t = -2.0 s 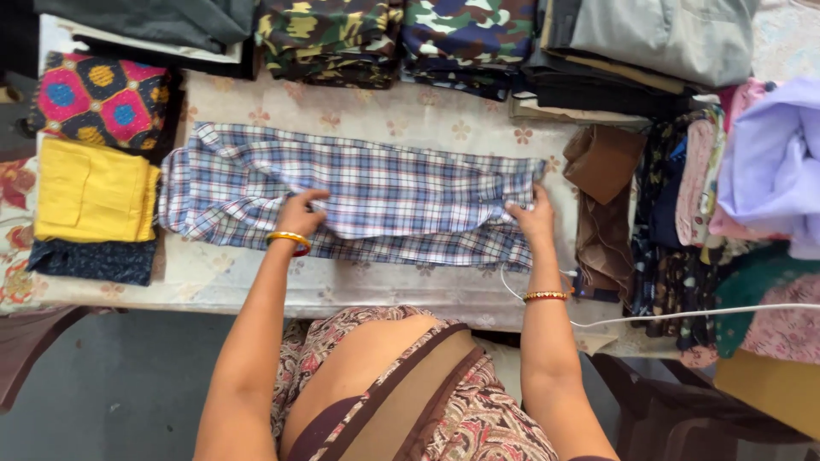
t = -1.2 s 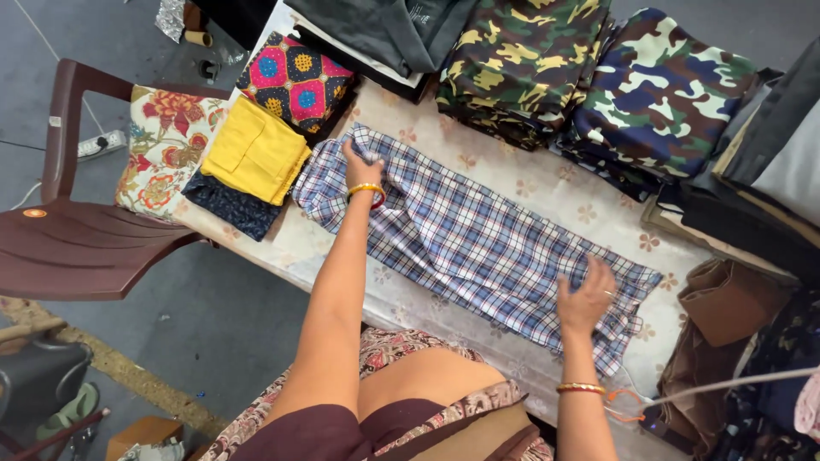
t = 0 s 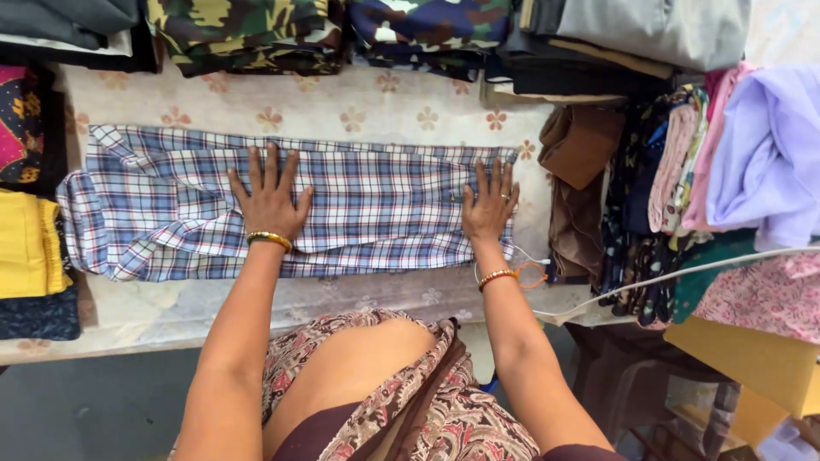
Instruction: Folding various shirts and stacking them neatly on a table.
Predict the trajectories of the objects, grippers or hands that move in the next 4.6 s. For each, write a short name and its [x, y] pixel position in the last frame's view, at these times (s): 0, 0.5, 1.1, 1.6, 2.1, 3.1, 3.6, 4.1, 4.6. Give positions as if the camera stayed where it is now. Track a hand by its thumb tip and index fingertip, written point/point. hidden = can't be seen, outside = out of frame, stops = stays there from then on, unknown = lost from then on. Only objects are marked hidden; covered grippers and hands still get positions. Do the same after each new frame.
blue and white plaid shirt: [297, 207] [296, 207] [299, 205] [309, 205] [328, 206] [320, 197] [288, 208] stops
left hand: [311, 189]/[295, 152] [411, 227]/[426, 202] [471, 220]/[493, 187] [472, 170]/[474, 162] [488, 184]/[489, 172] [472, 214]/[472, 188] [417, 209]/[428, 200] [406, 217]/[401, 198] [405, 191]/[396, 192]
right hand: [466, 187]/[479, 161] [509, 218]/[520, 198] [501, 248]/[514, 217] [495, 226]/[504, 206] [507, 195]/[518, 180] [485, 215]/[506, 200] [421, 254]/[429, 205] [418, 248]/[425, 205] [424, 225]/[433, 217]

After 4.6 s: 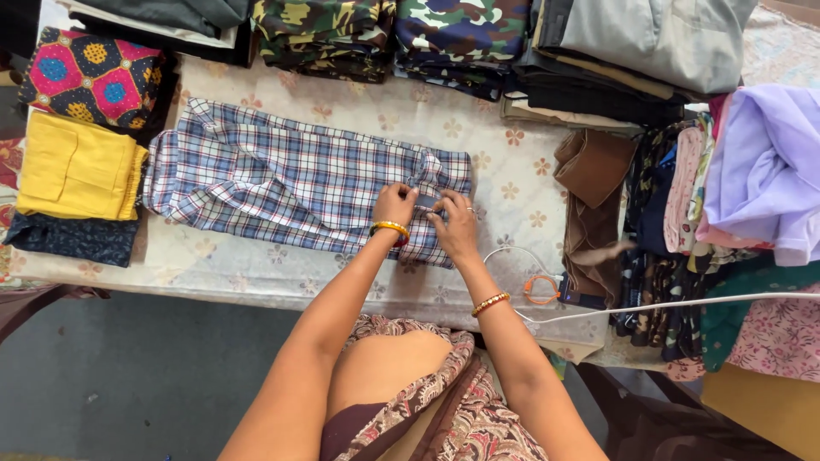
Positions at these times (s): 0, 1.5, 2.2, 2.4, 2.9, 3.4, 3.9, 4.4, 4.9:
blue and white plaid shirt: [310, 183] [287, 187] [290, 196] [304, 201] [289, 190] [274, 188] [267, 170] [382, 170] [404, 190]
left hand: [416, 189]/[409, 191] [376, 195]/[370, 185] [343, 190]/[339, 189] [299, 189]/[299, 187] [226, 178]/[213, 169] [239, 220]/[207, 234] [228, 194]/[219, 175] [315, 227]/[346, 223] [342, 174]/[342, 163]
right hand: [429, 215]/[437, 209] [384, 236]/[402, 185] [390, 224]/[392, 202] [381, 222]/[382, 201] [346, 197]/[340, 180] [218, 133]/[210, 92] [311, 136]/[295, 99] [460, 226]/[453, 215] [463, 188]/[472, 165]

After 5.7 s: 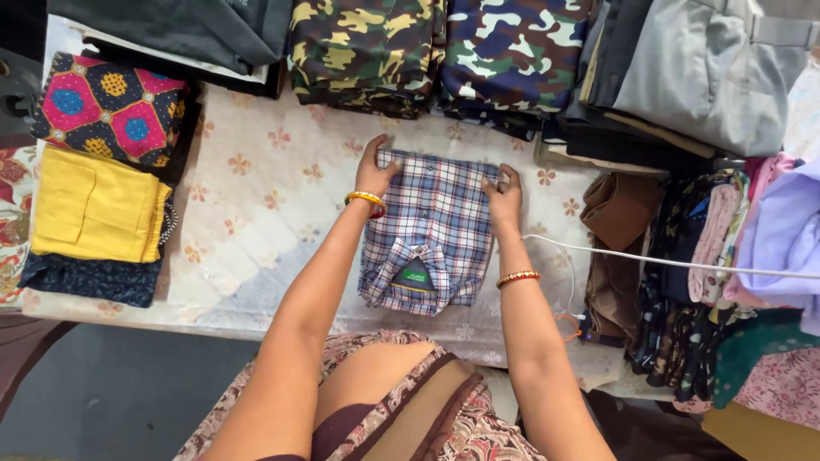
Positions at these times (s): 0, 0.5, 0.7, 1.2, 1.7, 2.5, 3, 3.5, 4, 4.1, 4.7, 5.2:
left hand: [396, 161]/[385, 133] [375, 247]/[373, 237] [377, 248]/[377, 244] [388, 258]/[389, 258] [374, 257]/[364, 254] [370, 169]/[377, 168] [392, 163]/[381, 133] [443, 203]/[447, 170] [436, 224]/[439, 187] [414, 240]/[418, 206] [367, 269]/[366, 269] [378, 269]/[364, 251]
right hand: [485, 180]/[501, 163] [490, 258]/[489, 253] [487, 265]/[487, 263] [481, 267]/[476, 265] [480, 270]/[480, 269] [501, 185]/[512, 174] [501, 176]/[514, 163] [443, 203]/[456, 171] [449, 219]/[465, 186] [454, 238]/[469, 206] [483, 287]/[485, 281] [472, 292]/[491, 272]

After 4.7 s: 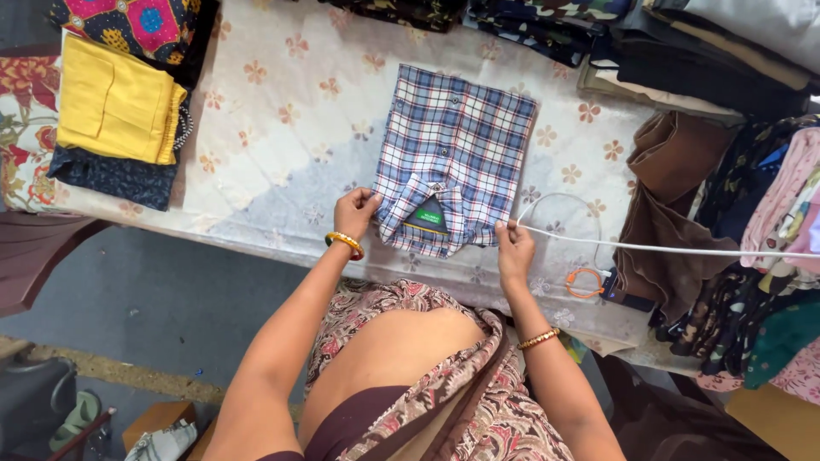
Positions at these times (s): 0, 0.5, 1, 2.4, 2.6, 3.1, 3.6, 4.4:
blue and white plaid shirt: [452, 159] [455, 165] [457, 165] [449, 160] [413, 138] outside outside outside
left hand: [379, 197]/[378, 197] [389, 195]/[376, 174] [398, 180]/[396, 171] [404, 196]/[395, 145] [380, 185]/[357, 137] [275, 35]/outside outside outside
right hand: [500, 224]/[503, 220] [487, 226]/[510, 208] [503, 203]/[486, 197] [467, 204]/[469, 180] [445, 178]/[445, 152] outside outside outside

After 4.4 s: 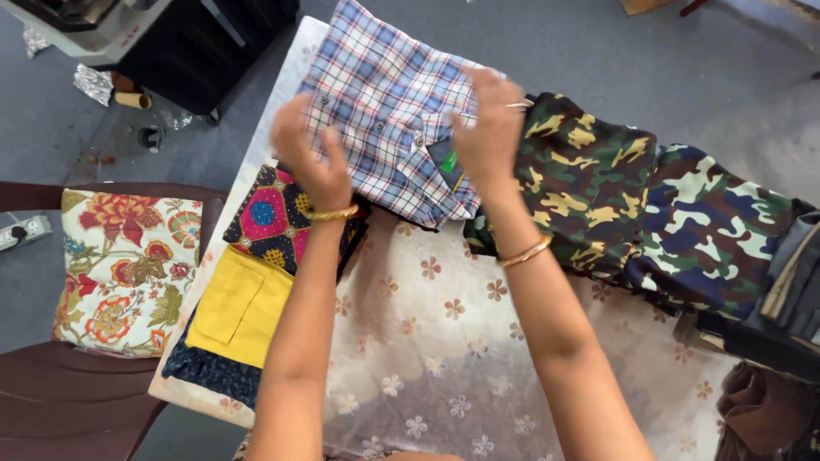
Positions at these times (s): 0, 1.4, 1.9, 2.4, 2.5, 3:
left hand: [335, 129]/[314, 102] [451, 378]/[448, 351] outside outside outside outside
right hand: [444, 116]/[461, 69] [475, 378]/[469, 369] [566, 453]/[561, 449] outside outside outside

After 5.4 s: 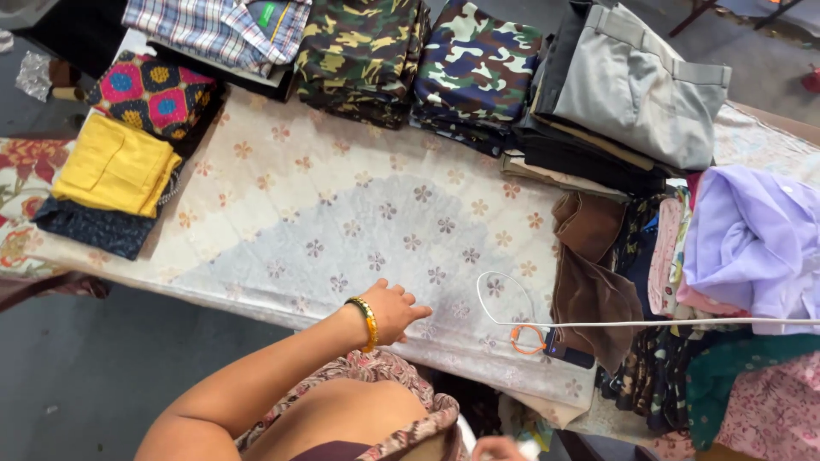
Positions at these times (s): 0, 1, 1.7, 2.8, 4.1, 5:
cream shirt with dark buttons: hidden [334, 170] [505, 169] [308, 235] [305, 190] [325, 202]
left hand: [401, 343]/[429, 312] [260, 195]/[295, 171] [278, 258]/[319, 193] [252, 180]/[267, 177] [319, 195]/[323, 189] [251, 239]/[247, 238]

